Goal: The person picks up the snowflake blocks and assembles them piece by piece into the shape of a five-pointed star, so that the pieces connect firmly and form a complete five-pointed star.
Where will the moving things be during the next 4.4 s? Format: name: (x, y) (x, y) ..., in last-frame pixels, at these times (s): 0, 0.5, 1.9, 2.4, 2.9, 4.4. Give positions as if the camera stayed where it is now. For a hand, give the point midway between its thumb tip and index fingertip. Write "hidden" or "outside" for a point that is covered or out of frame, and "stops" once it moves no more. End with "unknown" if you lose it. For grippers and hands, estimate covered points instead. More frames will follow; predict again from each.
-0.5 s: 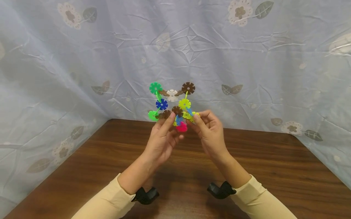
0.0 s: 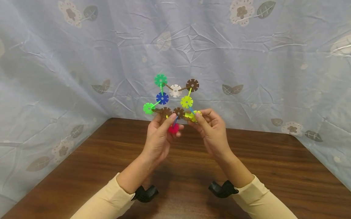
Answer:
multicolored snowflake-block star: (174, 104) (173, 104) (172, 103) (172, 104) (177, 106) (195, 127)
right hand: (195, 114) (195, 114) (192, 117) (193, 119) (196, 122) (217, 121)

